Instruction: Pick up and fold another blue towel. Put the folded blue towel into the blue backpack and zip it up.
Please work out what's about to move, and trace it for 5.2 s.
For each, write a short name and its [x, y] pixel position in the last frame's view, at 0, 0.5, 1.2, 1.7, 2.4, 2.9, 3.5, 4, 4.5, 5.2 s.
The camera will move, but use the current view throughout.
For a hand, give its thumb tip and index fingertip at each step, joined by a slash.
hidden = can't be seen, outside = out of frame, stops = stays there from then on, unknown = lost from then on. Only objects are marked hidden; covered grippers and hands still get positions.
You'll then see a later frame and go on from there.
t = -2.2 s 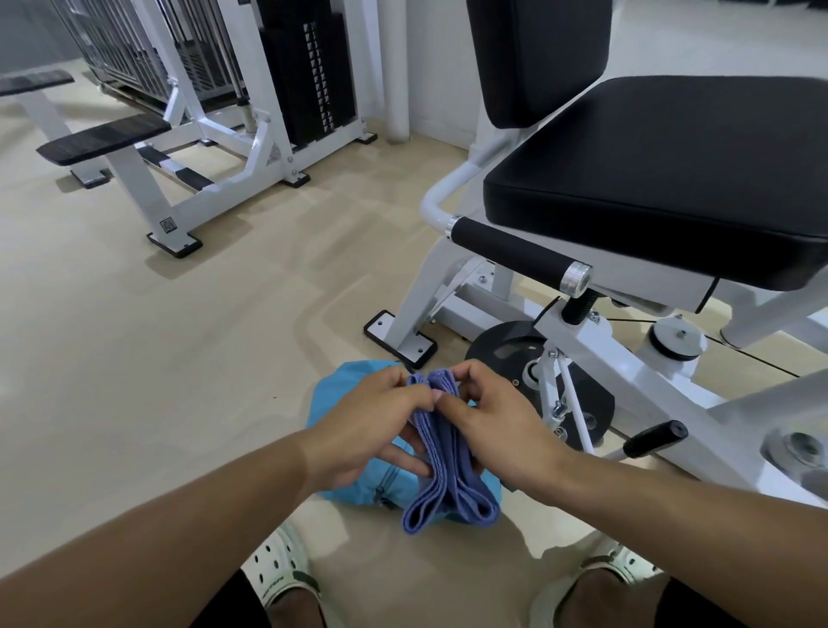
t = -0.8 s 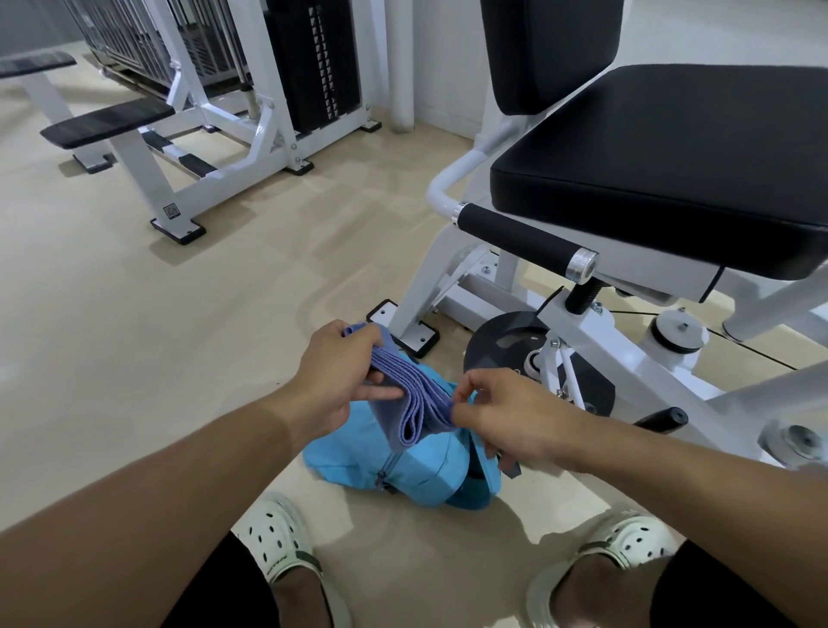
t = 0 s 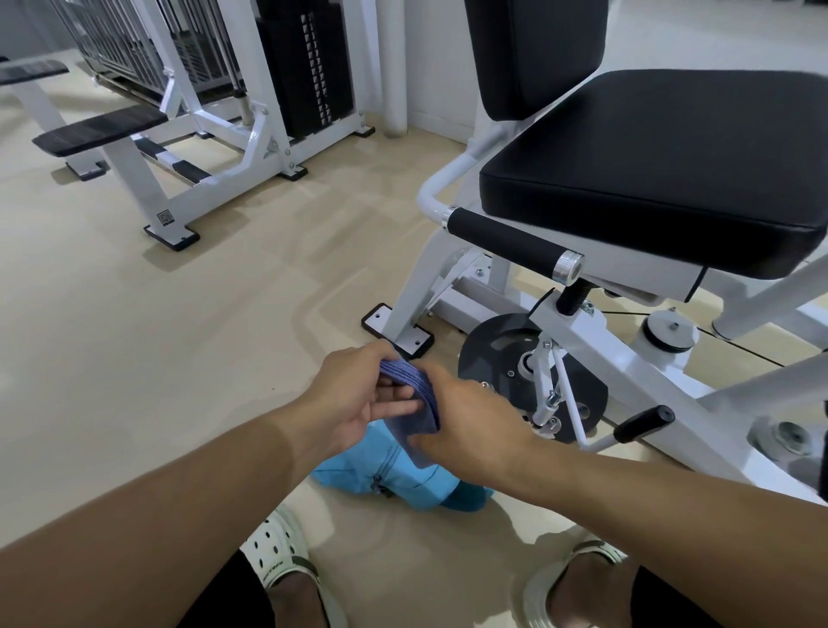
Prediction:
purplish-blue towel: [413, 408] [420, 365] [424, 427] [400, 424] [445, 438] [460, 456] [510, 521] [435, 481] [453, 428] [468, 407]
light blue backpack: [395, 453] [395, 453] [395, 453] [395, 453] [395, 453] [395, 453] [406, 417] [410, 400] [413, 409] [419, 400]
left hand: [399, 361]/[405, 370] [375, 335]/[390, 394] [400, 393]/[409, 406] [392, 391]/[423, 406] [422, 424]/[409, 414] [426, 423]/[419, 416] [441, 448]/[437, 427] [412, 414]/[407, 401] [379, 451]/[375, 430] [414, 434]/[408, 413]
right hand: [411, 432]/[409, 364] [443, 379]/[428, 331] [433, 428]/[441, 386] [382, 479]/[401, 400] [477, 449]/[432, 425] [441, 443]/[440, 425] [495, 515]/[487, 489] [448, 494]/[432, 428] [460, 432]/[468, 403] [479, 422]/[493, 387]

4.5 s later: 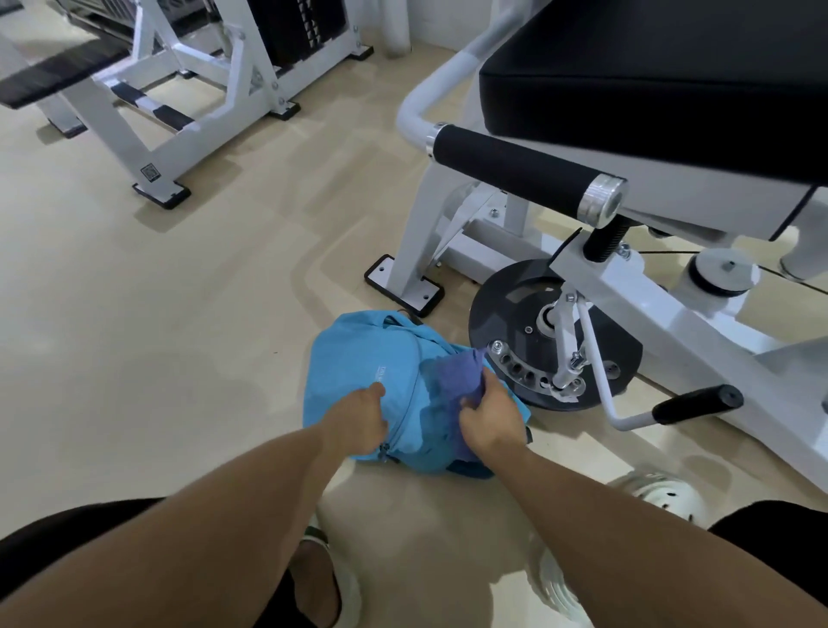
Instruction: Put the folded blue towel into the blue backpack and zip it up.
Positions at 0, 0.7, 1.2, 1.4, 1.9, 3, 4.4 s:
purplish-blue towel: [462, 395] [479, 371] [453, 369] [437, 372] [447, 387] hidden hidden
light blue backpack: [401, 391] [403, 382] [392, 383] [382, 378] [378, 373] [374, 381] [278, 464]
left hand: [381, 422]/[377, 398] [420, 400]/[413, 377] [376, 361]/[384, 384] [387, 379]/[391, 394] [413, 387]/[413, 404] [439, 353]/[437, 373] [343, 322]/[311, 337]
right hand: [469, 399]/[479, 366] [492, 387]/[508, 348] [462, 370]/[480, 342] [443, 378]/[457, 348] [469, 384]/[473, 370] [434, 368]/[433, 377] [440, 398]/[435, 416]

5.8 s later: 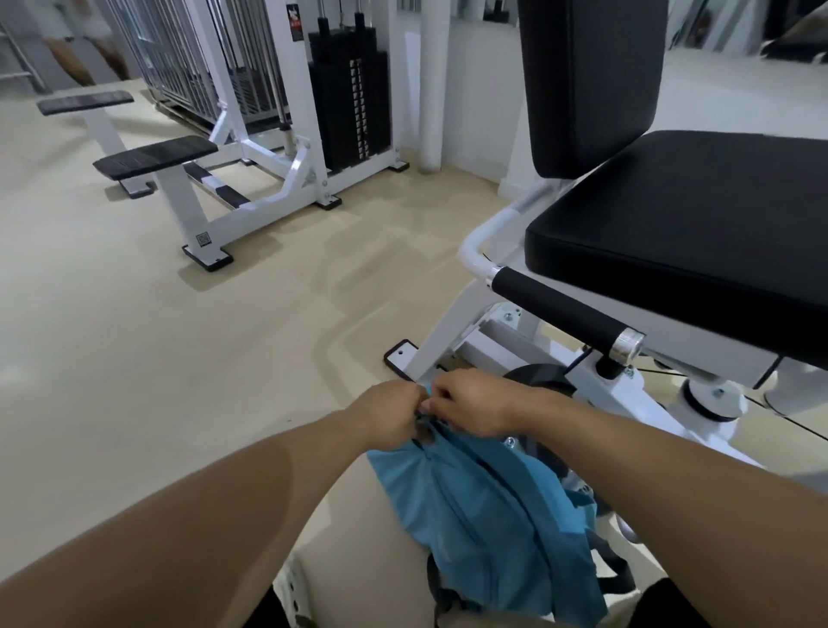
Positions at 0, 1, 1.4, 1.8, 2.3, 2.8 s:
light blue backpack: [492, 518] [445, 469] [435, 474] [407, 449] [406, 440] [430, 434]
left hand: [429, 437]/[421, 422] [384, 400]/[381, 386] [436, 425]/[439, 414] [332, 373]/[345, 357] [400, 378]/[406, 398] [402, 326]/[409, 345]
right hand: [423, 401]/[446, 413] [478, 414]/[492, 416] [452, 409]/[467, 413] [463, 415]/[476, 422] [444, 424]/[454, 432] [472, 468]/[481, 472]

